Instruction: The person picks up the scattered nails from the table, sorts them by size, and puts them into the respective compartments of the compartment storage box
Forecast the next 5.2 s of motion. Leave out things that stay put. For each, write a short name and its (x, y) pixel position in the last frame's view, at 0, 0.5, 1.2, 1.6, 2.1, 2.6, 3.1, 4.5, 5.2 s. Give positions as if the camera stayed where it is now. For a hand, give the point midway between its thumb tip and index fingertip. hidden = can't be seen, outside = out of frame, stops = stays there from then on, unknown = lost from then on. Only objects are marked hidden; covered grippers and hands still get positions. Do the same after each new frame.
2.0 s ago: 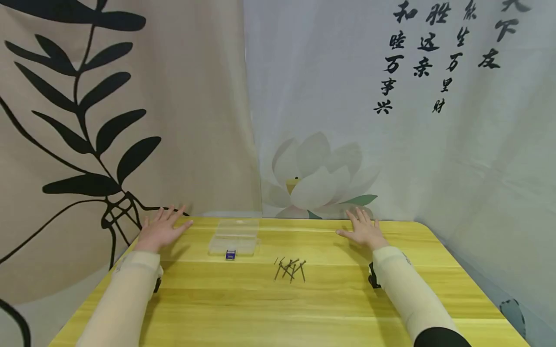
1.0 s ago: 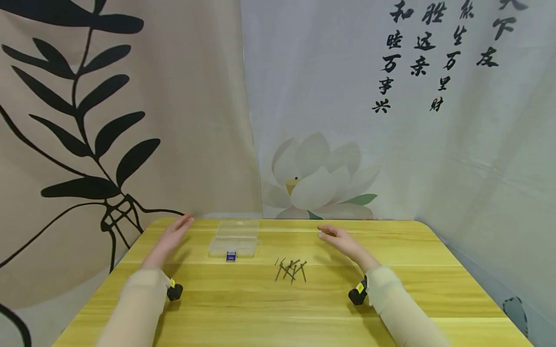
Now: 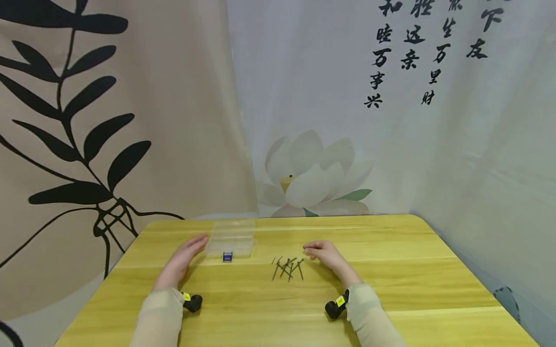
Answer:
long dark metal nail: (297, 265) (297, 265) (297, 265) (297, 265) (297, 265) (295, 266) (295, 266) (299, 255) (303, 246)

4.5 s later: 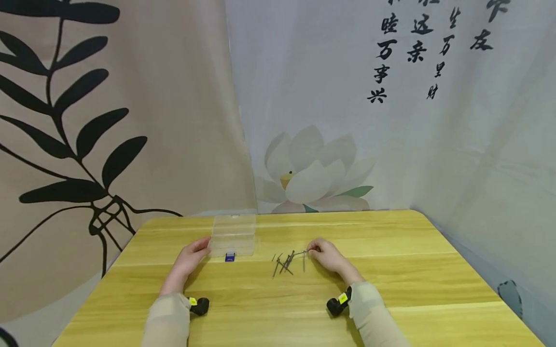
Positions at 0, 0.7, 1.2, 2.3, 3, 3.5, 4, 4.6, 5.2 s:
long dark metal nail: (301, 253) (304, 243) (305, 241) (305, 230) (298, 221) (281, 225) (261, 230) (247, 236) (244, 242)
right hand: (303, 251) (306, 242) (307, 241) (307, 229) (299, 220) (284, 223) (264, 228) (248, 233) (245, 239)

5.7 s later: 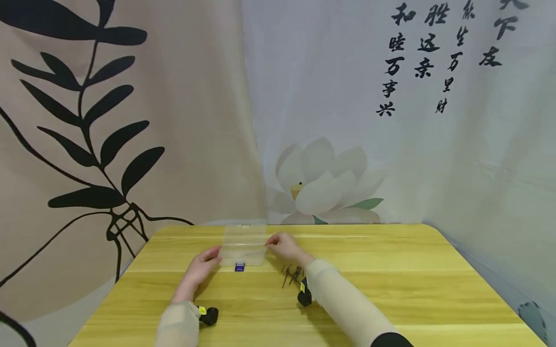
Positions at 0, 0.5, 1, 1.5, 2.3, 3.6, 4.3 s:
right hand: (262, 246) (289, 246) (299, 255) (299, 258) (300, 260) (302, 263) (305, 267)

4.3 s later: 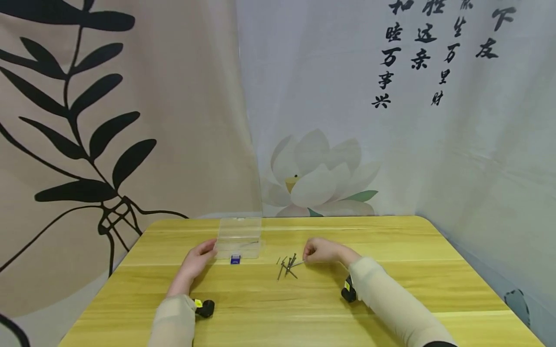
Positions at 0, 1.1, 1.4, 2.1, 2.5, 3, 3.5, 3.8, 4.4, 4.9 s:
long dark metal nail: (298, 264) (301, 237) (297, 231) (290, 225) (286, 224) (280, 226) (267, 229) (262, 229) (255, 234) (252, 240)
right hand: (301, 260) (302, 232) (300, 228) (293, 222) (290, 221) (283, 223) (270, 227) (266, 227) (258, 231) (254, 238)

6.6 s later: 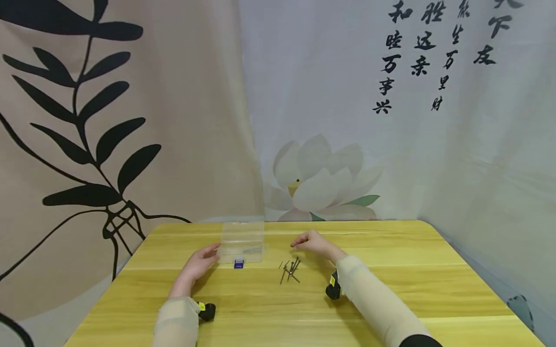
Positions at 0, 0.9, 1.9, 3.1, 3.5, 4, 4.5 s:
long dark metal nail: (295, 268) (296, 267) (297, 268) (294, 264) (293, 262) (294, 260) (301, 253)
right hand: (288, 246) (293, 261) (295, 260) (296, 259) (296, 259) (296, 257) (304, 250)

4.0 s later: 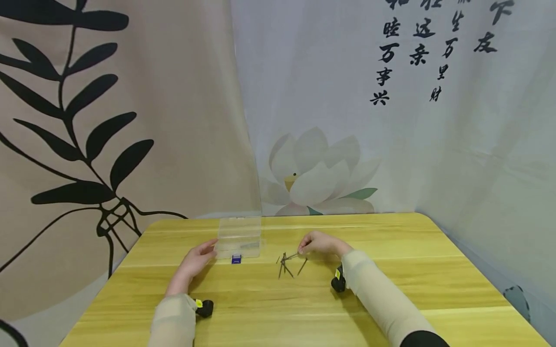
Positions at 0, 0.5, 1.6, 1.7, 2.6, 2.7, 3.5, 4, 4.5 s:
long dark metal nail: (292, 255) (298, 248) (300, 225) (300, 224) (293, 220) (291, 221) (272, 225) (259, 228) (252, 235)
right hand: (294, 252) (302, 245) (303, 223) (303, 222) (295, 219) (294, 219) (273, 223) (262, 226) (254, 232)

